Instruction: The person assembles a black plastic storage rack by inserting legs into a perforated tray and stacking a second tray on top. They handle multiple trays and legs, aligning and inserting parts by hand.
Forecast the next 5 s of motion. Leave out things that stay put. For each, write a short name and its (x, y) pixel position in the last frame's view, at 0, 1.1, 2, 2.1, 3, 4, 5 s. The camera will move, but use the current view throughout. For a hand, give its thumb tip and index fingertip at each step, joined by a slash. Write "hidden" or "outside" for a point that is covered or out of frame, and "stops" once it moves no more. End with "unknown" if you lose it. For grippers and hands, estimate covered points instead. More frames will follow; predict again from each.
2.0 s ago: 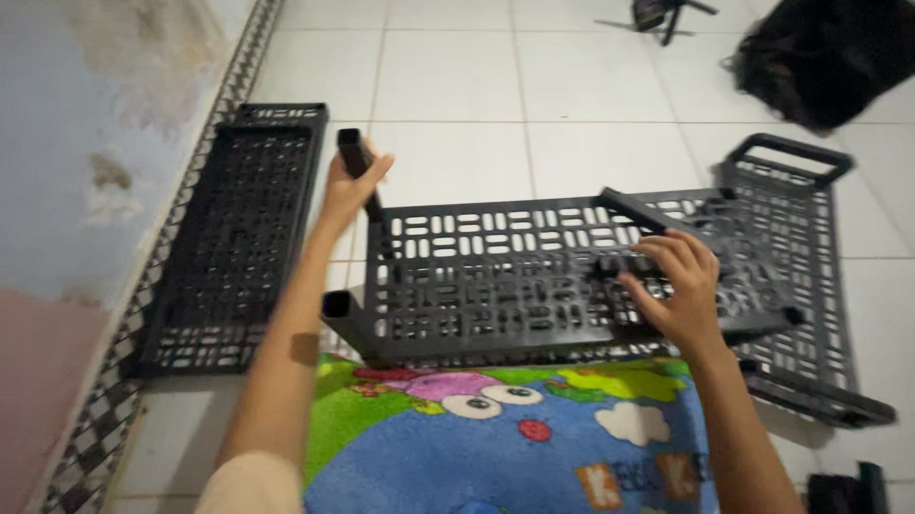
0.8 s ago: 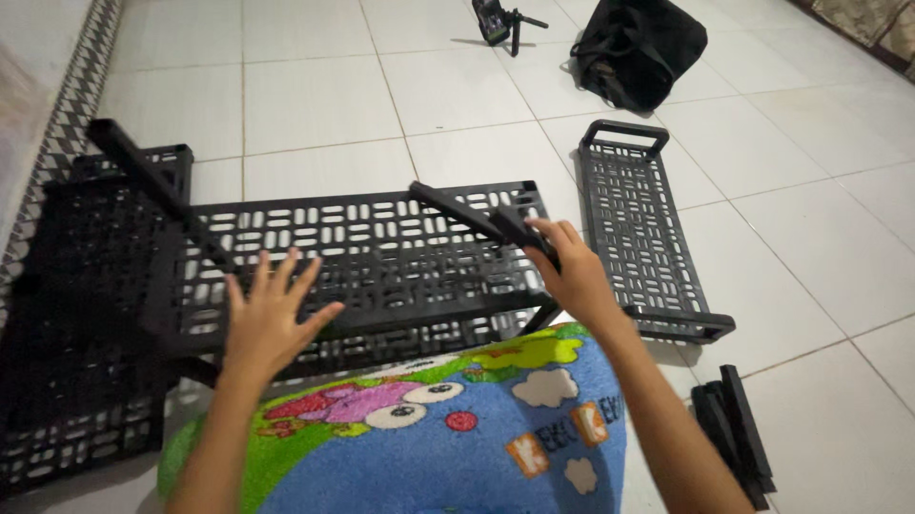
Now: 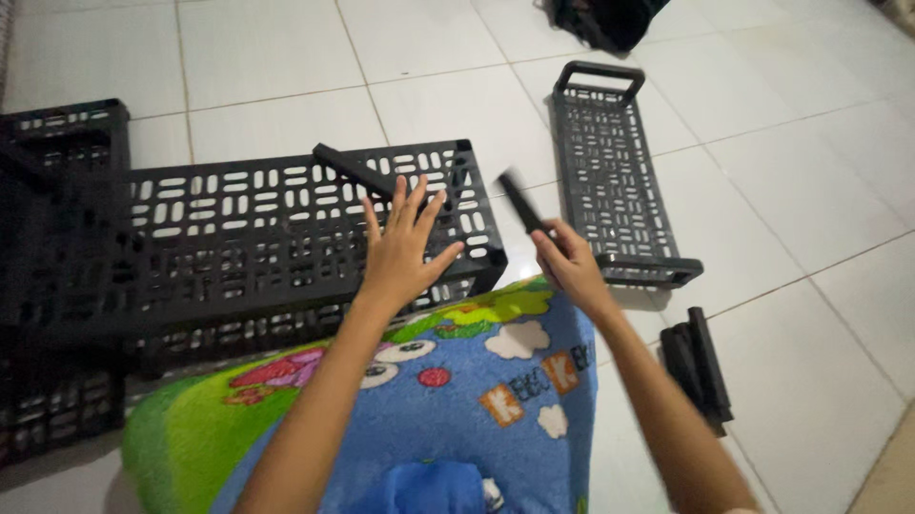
black square plastic leg: (529, 214) (521, 210) (498, 199) (501, 201) (520, 239) (526, 236) (522, 230)
black square plastic leg: (365, 174) (365, 174) (365, 174) (365, 174) (365, 174) (365, 174) (393, 178)
left hand: (461, 250)/(441, 190) (462, 261)/(444, 217) stops
right hand: (528, 238)/(524, 234) (504, 177)/(523, 190) (475, 175)/(485, 192) (476, 180)/(488, 197) (498, 224)/(513, 240) (495, 232)/(507, 247) (488, 229)/(498, 235)

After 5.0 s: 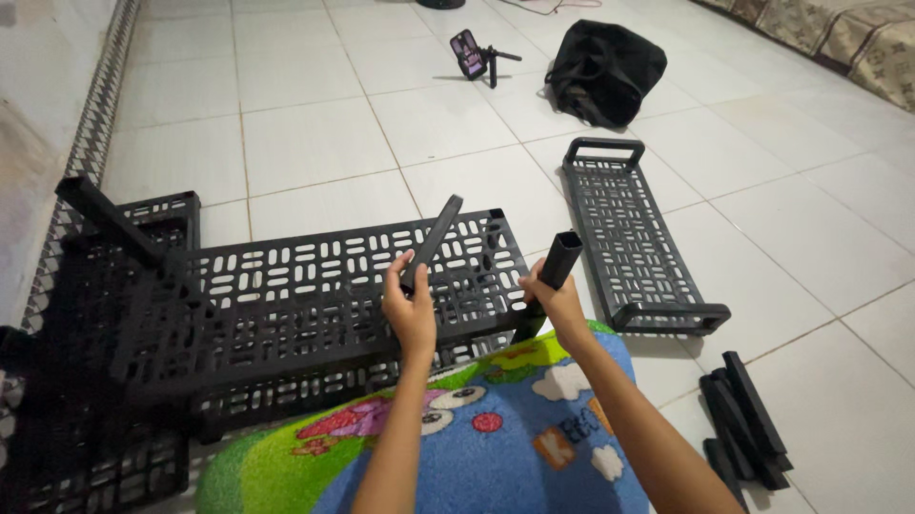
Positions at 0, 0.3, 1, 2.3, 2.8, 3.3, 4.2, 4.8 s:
black square plastic leg: (432, 243) (452, 251) (479, 146) (512, 177) (488, 174) (489, 174) (492, 187) (399, 250)
left hand: (422, 267)/(410, 254) (411, 259)/(402, 252) (483, 294)/(467, 262) (490, 240)/(482, 218) (487, 240)/(478, 217) (487, 240)/(478, 219) (475, 309)/(467, 274) outside
right hand: (521, 277)/(531, 282) (496, 280)/(502, 259) (478, 146)/(471, 116) (510, 149)/(516, 163) (475, 156)/(484, 169) (479, 157)/(487, 169) (480, 167)/(489, 177) (377, 228)/(377, 196)

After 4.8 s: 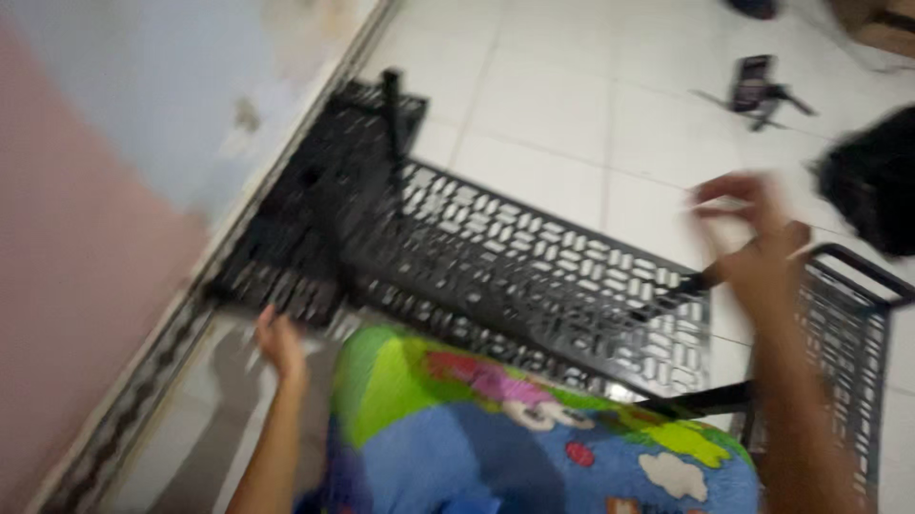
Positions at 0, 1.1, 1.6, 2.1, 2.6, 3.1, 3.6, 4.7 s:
black plastic rack: (529, 286) (529, 286) (529, 286) (529, 286) (529, 286) (529, 286) (529, 286) (571, 315)
black square plastic leg: (701, 404) (701, 404) (701, 404) (701, 404) (701, 404) (701, 404) (701, 404) (906, 383)
black perforated tray: (307, 214) (288, 128) (534, 72) (639, 122) (614, 157) (607, 176) (633, 189) (544, 205)
left hand: (285, 316)/(274, 306) (204, 255)/(213, 245) (292, 197)/(272, 174) (345, 177)/(317, 125) (379, 222)/(393, 201) (370, 219)/(390, 201) (384, 196)/(399, 207) (366, 208)/(370, 193)
right hand: (682, 218)/(705, 187) (517, 335)/(492, 287) (702, 166)/(596, 110) (667, 199)/(676, 163) (591, 206)/(596, 194) (571, 223)/(579, 203) (574, 239)/(582, 225) outside

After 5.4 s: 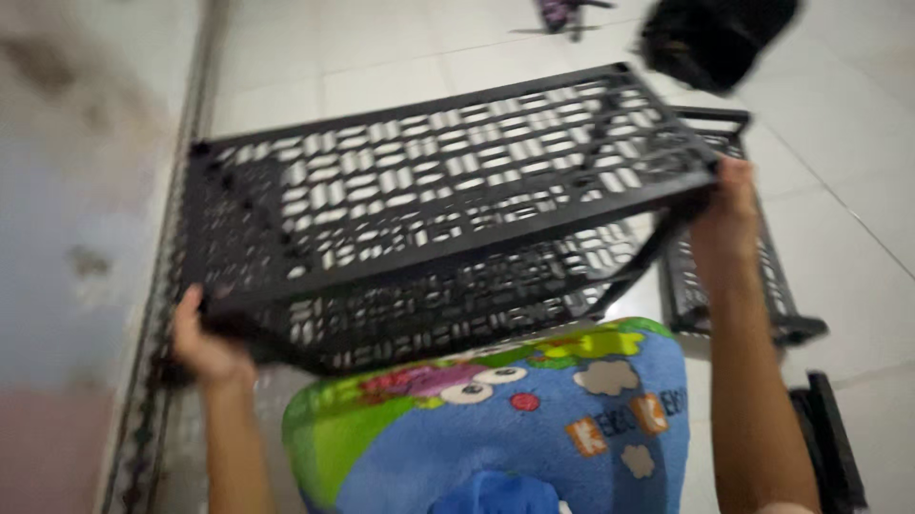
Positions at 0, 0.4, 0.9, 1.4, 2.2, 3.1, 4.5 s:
black plastic rack: (465, 293) (398, 302) (392, 303) (411, 302) (412, 299) (367, 196) (409, 198)
black square plastic leg: (672, 231) (629, 235) (631, 237) (642, 235) (646, 235) hidden hidden
black perforated tray: (450, 186) (423, 173) (423, 176) (427, 179) (426, 177) (370, 125) (408, 114)
left hand: (190, 298)/(207, 279) (168, 285)/(189, 282) (165, 286)/(189, 281) (169, 284)/(190, 274) (165, 292)/(181, 278) (367, 211)/(358, 189) (302, 283)/(290, 288)
right hand: (739, 163)/(716, 162) (704, 170)/(686, 170) (705, 170)/(684, 171) (713, 171)/(700, 173) (701, 179)/(680, 172) (625, 234)/(598, 218) (621, 188)/(628, 175)

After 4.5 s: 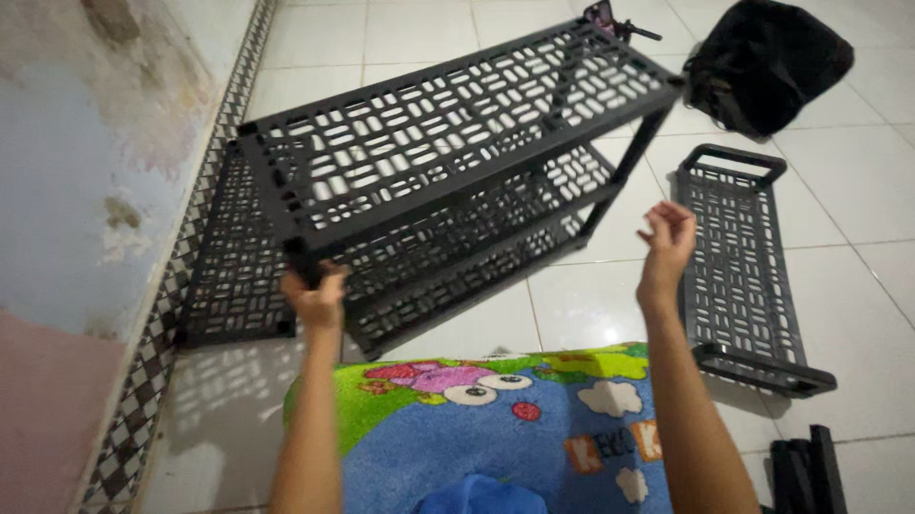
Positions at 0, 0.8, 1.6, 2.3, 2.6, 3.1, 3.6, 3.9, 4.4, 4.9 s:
black plastic rack: (457, 200) (460, 244) (467, 240) (455, 241) (474, 230) (535, 216) (535, 212) (549, 217) (515, 203) (509, 200)
black square plastic leg: hidden hidden hidden hidden hidden hidden hidden hidden (460, 293) (490, 295)
black square plastic leg: (315, 283) (285, 313) (314, 325) stops
black perforated tray: (457, 126) (464, 195) (464, 207) (454, 201) (477, 179) (534, 174) (537, 175) (558, 178) (512, 160) (506, 162)
left hand: (337, 271)/(326, 273) (258, 291)/(198, 301) (672, 225)/(679, 193) (564, 249)/(554, 203) (296, 201)/(274, 158) (368, 219)/(367, 190) (341, 221)/(333, 190) (376, 201)/(362, 168) (493, 287)/(485, 286) (489, 294)/(478, 276)
right hand: (653, 218)/(661, 207) (712, 251)/(697, 236) (726, 221)/(713, 205) (664, 186)/(670, 149) (669, 131)/(688, 88) (357, 248)/(337, 190) (330, 273)/(326, 207) (395, 279)/(360, 207) (500, 250)/(493, 179) (375, 253)/(382, 175)

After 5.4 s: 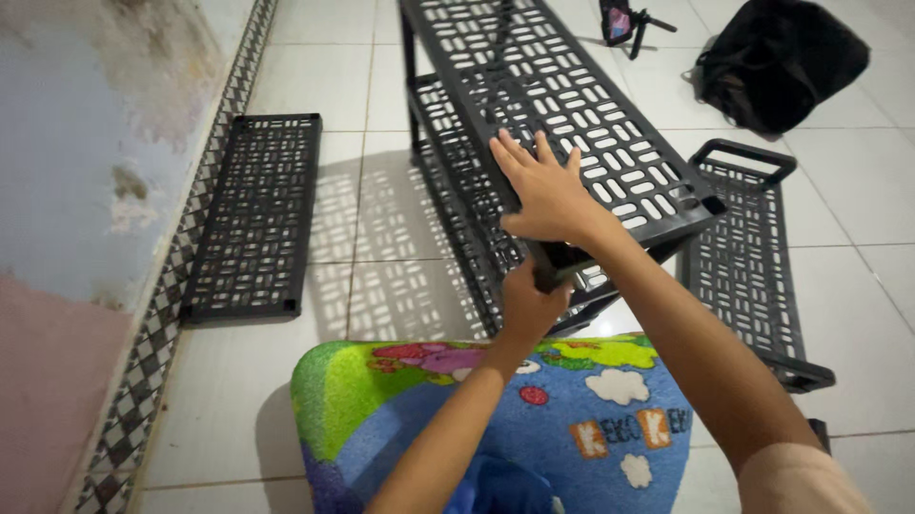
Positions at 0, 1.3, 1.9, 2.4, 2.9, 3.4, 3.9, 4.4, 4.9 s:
black plastic rack: (543, 157) (536, 119) (587, 143) (586, 151) (566, 161) (562, 146) (522, 88) stops
black square plastic leg: (540, 283) (676, 110) stops
black perforated tray: (550, 107) (552, 48) (601, 94) (599, 110) (586, 113) (586, 88) (529, 11) stops
black perforated tray: (254, 214) (254, 214) (254, 214) (254, 214) (254, 214) (254, 214) (254, 214) (236, 196) (182, 260)
left hand: (573, 283)/(549, 262) (443, 117)/(422, 74) (486, 238)/(473, 217) (486, 258)/(486, 227) (537, 271)/(525, 274) (497, 236)/(480, 245) (328, 242)/(291, 223) (247, 292)/(264, 299) (205, 345)/(193, 353)
right hand: (510, 226)/(496, 140) (638, 167)/(667, 110) (477, 221)/(461, 166) (436, 227)/(428, 159) (507, 230)/(491, 234) (622, 376)/(594, 369) (541, 377)/(517, 371) (462, 338)/(446, 335) (431, 288)/(417, 289)

